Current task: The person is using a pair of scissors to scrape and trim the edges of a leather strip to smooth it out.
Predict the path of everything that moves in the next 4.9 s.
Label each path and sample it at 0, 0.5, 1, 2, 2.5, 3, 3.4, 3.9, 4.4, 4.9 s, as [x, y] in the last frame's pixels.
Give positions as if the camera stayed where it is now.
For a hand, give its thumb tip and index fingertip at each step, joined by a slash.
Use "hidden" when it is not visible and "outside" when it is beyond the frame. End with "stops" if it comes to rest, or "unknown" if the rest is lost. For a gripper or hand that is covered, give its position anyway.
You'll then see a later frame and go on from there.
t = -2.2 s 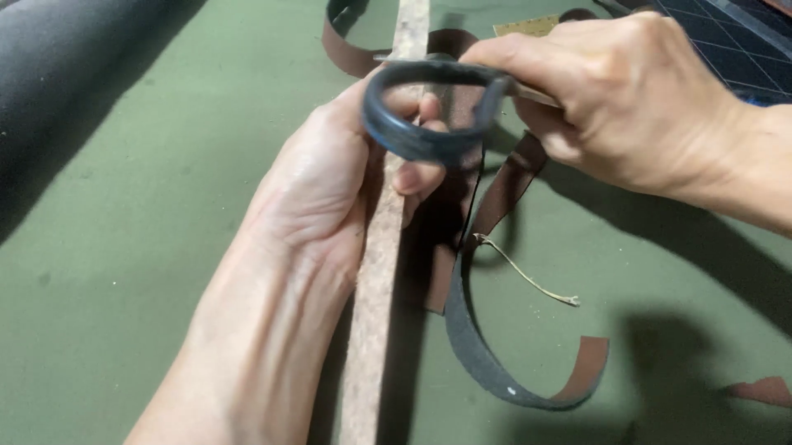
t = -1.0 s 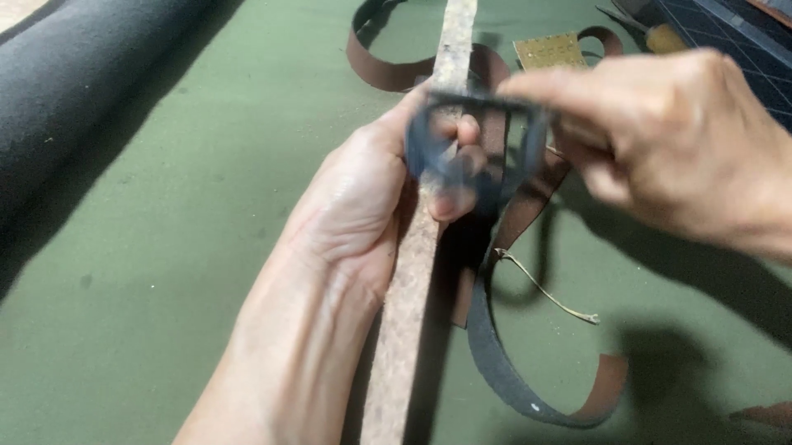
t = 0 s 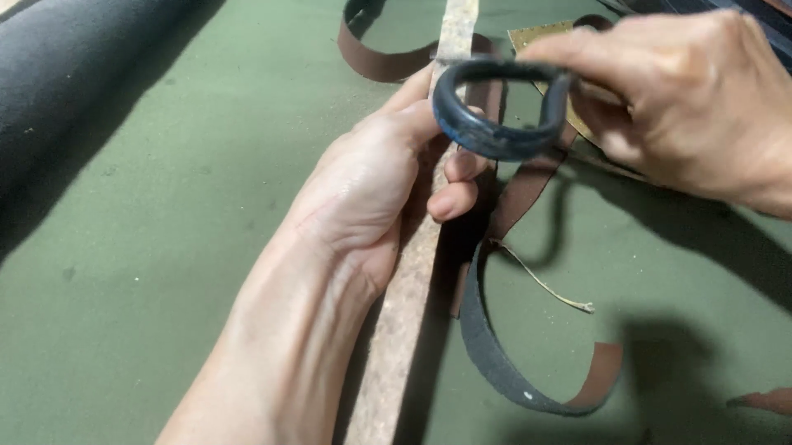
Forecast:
large black-handled scissors: [557, 89] [548, 123] [555, 103] [553, 93] [557, 108] [547, 85] [546, 80] [541, 60] [528, 50] [489, 80]
pale mottled leather strip: [418, 241] [418, 240] [422, 238] [427, 235] [425, 238] [428, 239] [450, 224] [436, 239] [433, 240] [416, 237]
left hand: [466, 120]/[483, 97] [469, 104]/[489, 81] [475, 113]/[494, 93] [475, 84]/[485, 101] [475, 108]/[486, 98] [478, 102]/[490, 83] [480, 98]/[497, 98] [476, 115]/[482, 85] [468, 99]/[486, 62] [445, 75]/[440, 104]
right hand: [589, 89]/[524, 53] [589, 104]/[521, 66] [572, 116]/[531, 75] [582, 103]/[517, 64] [579, 102]/[524, 68] [597, 107]/[520, 62] [583, 101]/[518, 47] [586, 98]/[531, 43] [584, 77]/[557, 57] [533, 105]/[481, 55]

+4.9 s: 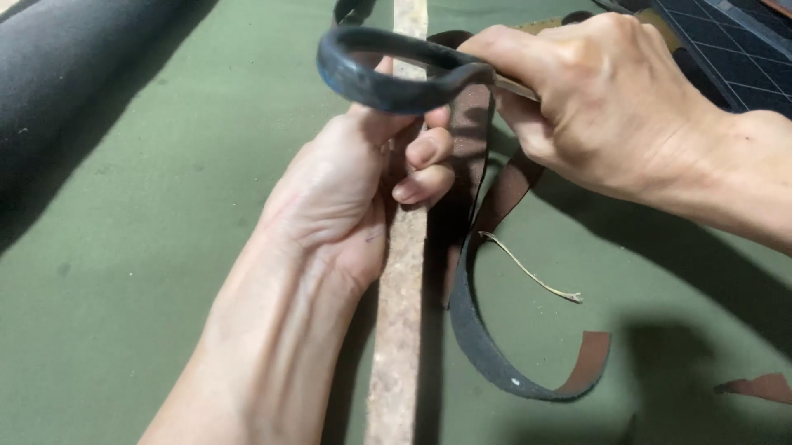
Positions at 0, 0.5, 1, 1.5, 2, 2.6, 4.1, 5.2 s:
large black-handled scissors: [476, 77] [510, 98] [490, 101] [498, 61] [508, 119] [513, 98] [526, 82] [516, 116]
pale mottled leather strip: [406, 229] [427, 237] [432, 236] [444, 244] [435, 241] [436, 242] [435, 237] [433, 235]
left hand: [431, 71]/[427, 99] [457, 99]/[460, 97] [462, 112]/[453, 111] [469, 116]/[470, 100] [454, 135]/[456, 106] [456, 116]/[465, 107] [464, 112]/[476, 92] [461, 113]/[475, 102]
right hand: [519, 100]/[468, 52] [542, 118]/[498, 72] [523, 126]/[488, 93] [537, 106]/[503, 70] [548, 138]/[509, 98] [549, 130]/[512, 90] [561, 109]/[512, 64] [558, 132]/[511, 83]

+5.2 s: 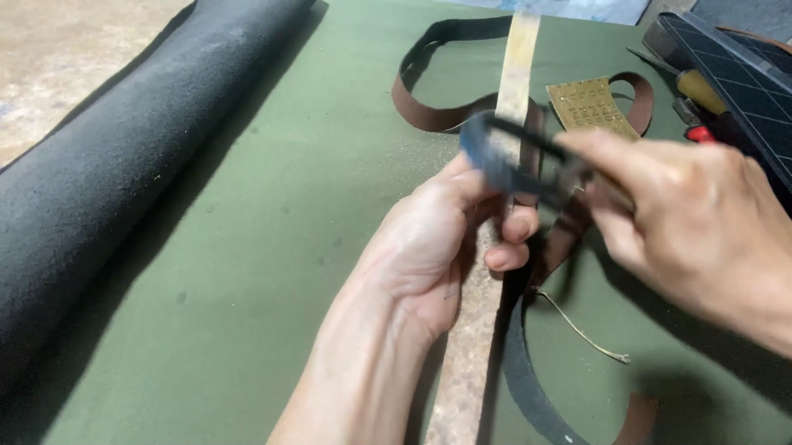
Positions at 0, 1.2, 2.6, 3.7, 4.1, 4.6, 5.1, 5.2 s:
large black-handled scissors: [563, 171] [578, 126] [555, 193] [585, 158] [566, 125] [528, 136] [589, 139] [583, 178]
left hand: [516, 171]/[529, 162] [523, 180]/[541, 149] [518, 165]/[515, 171] [536, 162]/[551, 161] [516, 156]/[518, 160] [521, 175]/[528, 144] [517, 174]/[538, 150] [515, 165]/[533, 155]
right hand: [603, 188]/[560, 141] [608, 181]/[581, 135] [594, 208]/[552, 148] [621, 182]/[562, 135] [605, 179]/[560, 126] [589, 163]/[546, 119] [618, 177]/[582, 154] [612, 191]/[571, 166]

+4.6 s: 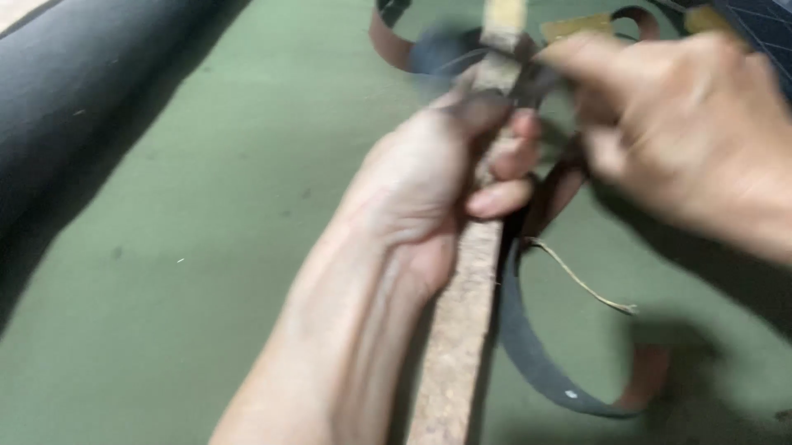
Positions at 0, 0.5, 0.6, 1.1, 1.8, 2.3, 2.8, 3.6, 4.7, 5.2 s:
large black-handled scissors: [530, 74] [598, 73] [591, 119] [605, 62] [600, 73] [547, 99] [603, 31] [562, 56] [546, 73] [589, 76]
pale mottled leather strip: [480, 241] [490, 239] [488, 240] [495, 245] [478, 242] [468, 231] [473, 231] [480, 225] [475, 224] [503, 223]
left hand: [523, 109]/[530, 72] [518, 110]/[542, 80] [516, 100]/[537, 87] [529, 114]/[561, 80] [525, 110]/[528, 97] [520, 101]/[516, 115] [522, 96]/[529, 75] [508, 100]/[527, 80] [499, 59]/[520, 85] [528, 101]/[534, 92]
right hand: [597, 102]/[550, 53] [630, 116]/[590, 91] [623, 131]/[578, 106] [616, 104]/[584, 81] [629, 115]/[589, 89] [600, 147]/[559, 87] [638, 88]/[593, 50] [610, 91]/[592, 60] [597, 117]/[571, 70] [623, 109]/[567, 65]

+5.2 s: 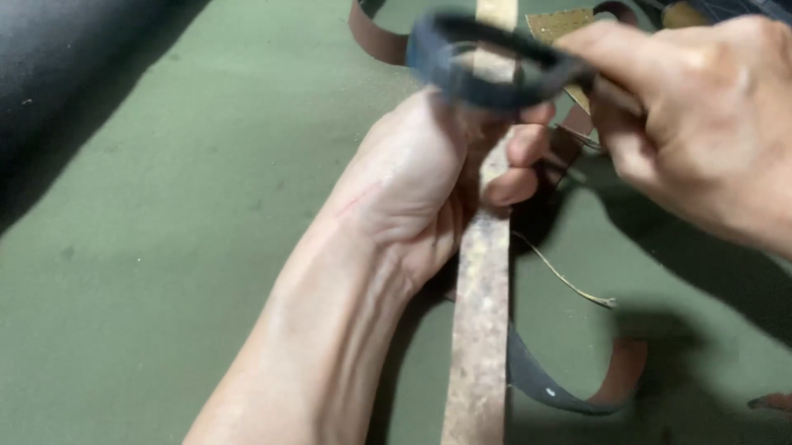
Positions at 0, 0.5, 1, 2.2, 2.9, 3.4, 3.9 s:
large black-handled scissors: [572, 74] [554, 30] [553, 93] [512, 63] [586, 16] [593, 94] [559, 111]
pale mottled leather strip: [488, 225] [476, 231] [471, 236] [457, 232] [452, 222] [476, 213] [458, 220]
left hand: [512, 100]/[517, 91] [505, 99]/[532, 78] [505, 86]/[515, 92] [495, 101]/[474, 100] [479, 86]/[481, 70] [521, 117]/[554, 88] [507, 111]/[500, 106]
right hand: [605, 108]/[550, 63] [598, 88]/[583, 58] [582, 116]/[562, 67] [576, 126]/[552, 89] [600, 48]/[553, 16] [625, 118]/[591, 80] [596, 128]/[565, 88]

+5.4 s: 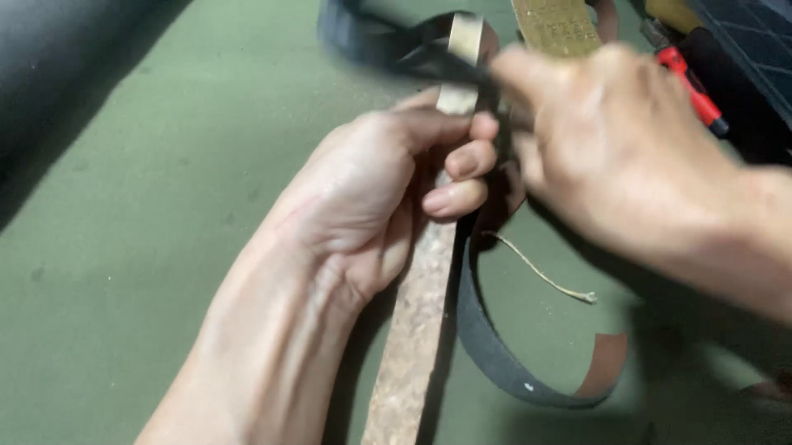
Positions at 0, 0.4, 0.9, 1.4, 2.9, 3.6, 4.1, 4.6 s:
large black-handled scissors: [480, 79] [487, 73] [496, 146] [501, 94] [502, 46] [627, 81] [614, 75] [593, 94]
pale mottled leather strip: [433, 241] [435, 234] [421, 229] [423, 222] [434, 240] [422, 213] [424, 223] [444, 199]
left hand: [478, 131]/[475, 121] [468, 116]/[471, 114] [459, 110]/[460, 109] [461, 99]/[466, 92] [475, 125]/[475, 105] outside/[512, 68] [471, 11]/[513, 74] [460, 28]/[464, 58]
right hand: [534, 140]/[526, 114] [525, 126]/[495, 90] [544, 157]/[495, 99] [537, 135]/[499, 82] [557, 104]/[537, 81] [551, 21]/[508, 37] outside [486, 28]/[505, 64]

